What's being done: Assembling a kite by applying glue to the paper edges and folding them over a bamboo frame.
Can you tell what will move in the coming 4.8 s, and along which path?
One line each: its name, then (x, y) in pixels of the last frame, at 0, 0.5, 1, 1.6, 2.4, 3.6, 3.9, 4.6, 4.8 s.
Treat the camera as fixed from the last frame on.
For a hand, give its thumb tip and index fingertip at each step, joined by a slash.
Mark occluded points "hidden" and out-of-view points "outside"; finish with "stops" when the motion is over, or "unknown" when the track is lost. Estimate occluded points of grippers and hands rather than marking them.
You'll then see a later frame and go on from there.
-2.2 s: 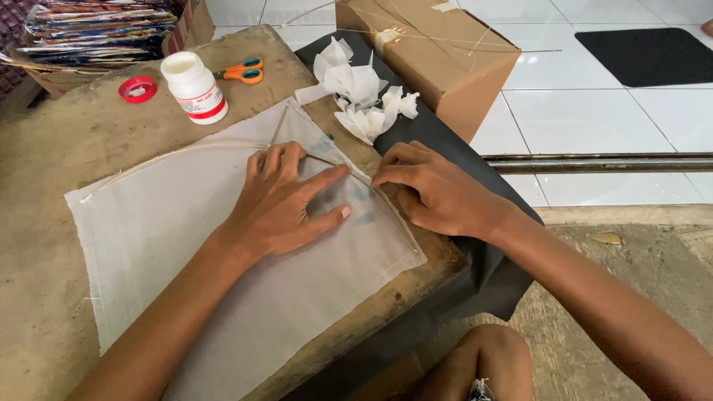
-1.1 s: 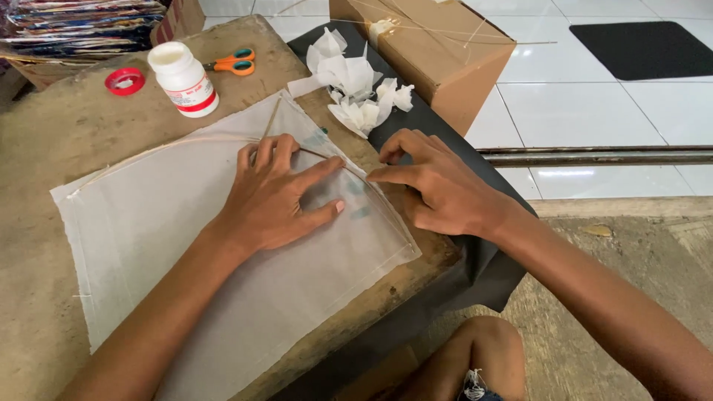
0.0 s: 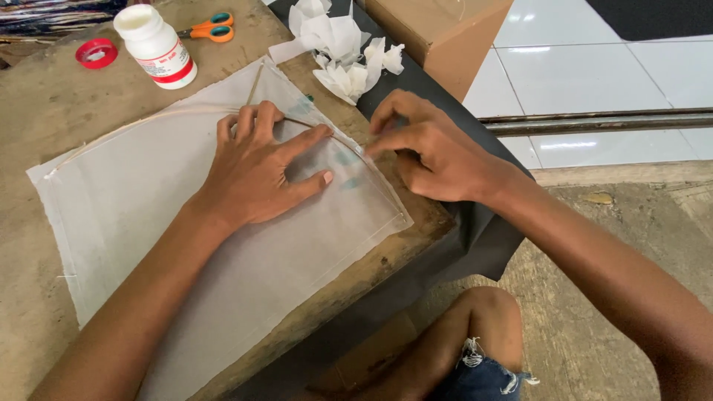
left hand: (329, 176)/(324, 136) (327, 180)/(324, 137) (324, 177)/(321, 135) (317, 179)/(323, 133) (287, 154)/(268, 129) (213, 144)/(178, 107) (215, 145)/(181, 110) (295, 154)/(310, 121) (313, 172)/(331, 141)
right hand: (407, 152)/(363, 163) (391, 161)/(355, 157) (401, 172)/(378, 195) (378, 118)/(339, 106) (266, 22)/outside (148, 64)/(145, 44) (147, 60)/(128, 30) (367, 134)/(347, 123) (394, 159)/(371, 157)

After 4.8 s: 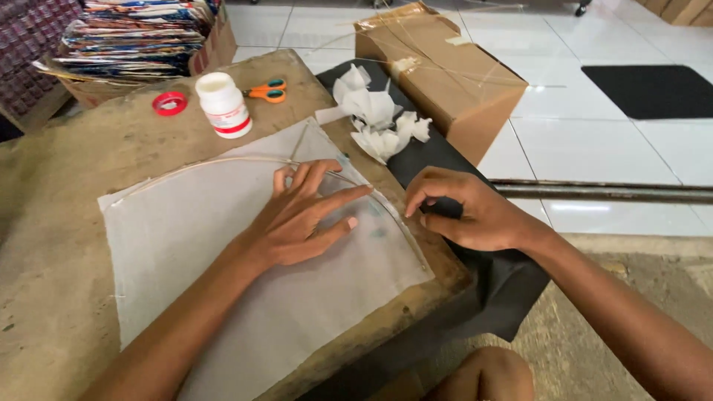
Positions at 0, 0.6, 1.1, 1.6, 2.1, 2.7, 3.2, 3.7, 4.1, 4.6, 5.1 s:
right hand: (423, 216)/(404, 213) (448, 249)/(423, 266) (460, 251)/(429, 272) (458, 251)/(427, 267) (457, 240)/(415, 248) (461, 246)/(416, 261) (462, 248)/(428, 274) (453, 246)/(421, 263) (454, 241)/(408, 244) (464, 253)/(427, 271) (451, 263)/(433, 280)

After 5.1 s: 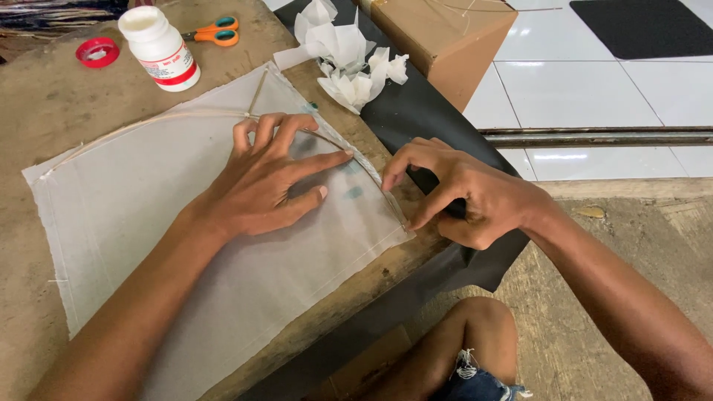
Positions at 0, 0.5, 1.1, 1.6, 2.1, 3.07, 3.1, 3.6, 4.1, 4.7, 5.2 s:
white paper kite with bamboo frame: (216, 227) (219, 227) (219, 228) (218, 233) (217, 232) (222, 235) (222, 234) (213, 258) (195, 298) (192, 296) (155, 296)
left hand: (323, 190)/(346, 160) (323, 188)/(346, 161) (324, 190)/(346, 160) (316, 190)/(336, 147) (246, 131)/(248, 106) (237, 120)/(256, 124) (234, 118)/(255, 125) (226, 135)/(230, 128) (166, 174)/(162, 171) (126, 202)/(114, 203) (56, 220)/(44, 216)
right hand: (433, 220)/(413, 239) (438, 227)/(419, 249) (453, 221)/(430, 244) (381, 190)/(358, 193) (316, 118)/(297, 102) (311, 112)/(304, 100) (314, 109)/(306, 98) (323, 104)/(309, 86) (322, 117)/(309, 102) (267, 139)/(250, 126) (103, 168)/(99, 152)

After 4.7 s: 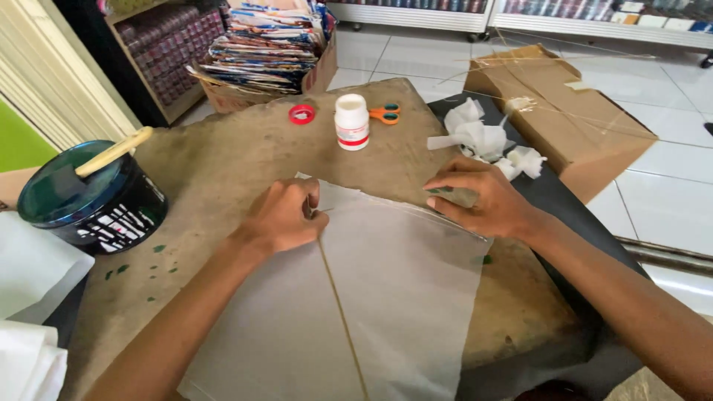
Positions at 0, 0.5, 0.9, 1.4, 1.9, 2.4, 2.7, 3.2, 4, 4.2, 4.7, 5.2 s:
white paper kite with bamboo frame: (340, 301) (312, 293) (312, 288) (319, 287) (321, 287) (311, 287) (310, 284) (311, 274) stops
left hand: (320, 218)/(310, 217) (276, 219)/(269, 215) (275, 187)/(271, 189) (278, 192)/(276, 183) (301, 186)/(310, 180) (329, 187)/(336, 169) (352, 178)/(367, 163) (352, 174)/(366, 169) (330, 164)/(345, 150) (347, 168)/(364, 160) (370, 185)/(381, 179) (378, 188)/(383, 191)
right hand: (432, 197)/(423, 185) (308, 192)/(305, 180) (309, 192)/(309, 181) (313, 178)/(304, 168) (385, 194)/(385, 176) (378, 208)/(378, 176) (376, 207)/(385, 175) (402, 185)/(399, 161) (397, 182)/(395, 156) (403, 193)/(397, 171) (414, 204)/(409, 180) (413, 204)/(405, 183)

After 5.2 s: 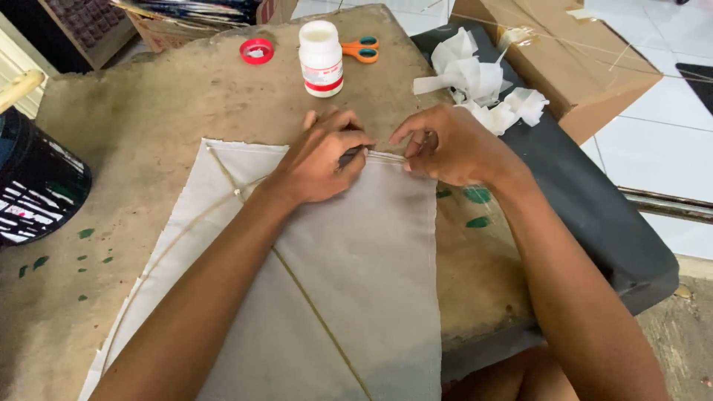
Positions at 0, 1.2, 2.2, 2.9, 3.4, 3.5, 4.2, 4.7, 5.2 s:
left hand: (362, 150)/(369, 153) (373, 155)/(372, 158) (374, 159)/(374, 160) (375, 159)/(374, 164) (372, 160)/(371, 166) (369, 160)/(368, 167) (348, 158)/(354, 161) stops
right hand: (406, 168)/(394, 142) (410, 168)/(391, 137) (412, 168)/(390, 134) (414, 169)/(388, 130) (414, 172)/(387, 133) (414, 171)/(387, 131) (415, 172)/(387, 130) (413, 169)/(389, 128) (411, 169)/(376, 133)

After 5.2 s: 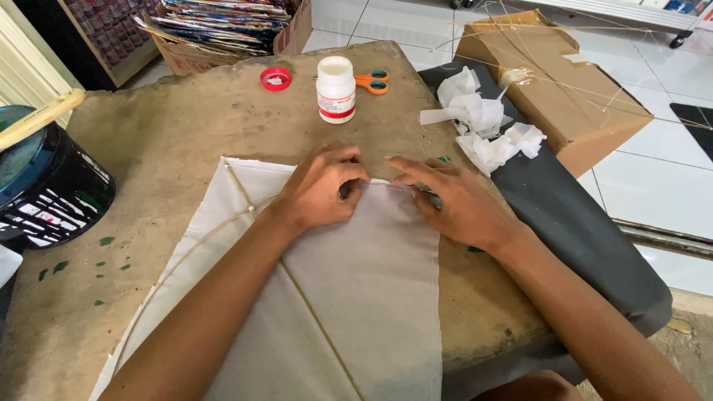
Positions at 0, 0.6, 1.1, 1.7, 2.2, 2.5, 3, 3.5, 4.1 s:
left hand: (357, 180)/(366, 186) (366, 186)/(379, 184) (365, 192)/(380, 193) (368, 190)/(378, 191) (368, 190)/(376, 191) stops
right hand: (418, 193)/(386, 159) (418, 196)/(382, 159) (434, 195)/(397, 150) (437, 195)/(414, 152) (448, 206)/(403, 173) (454, 204)/(404, 171) (455, 205)/(406, 170) (454, 202)/(401, 170) (430, 197)/(383, 154)

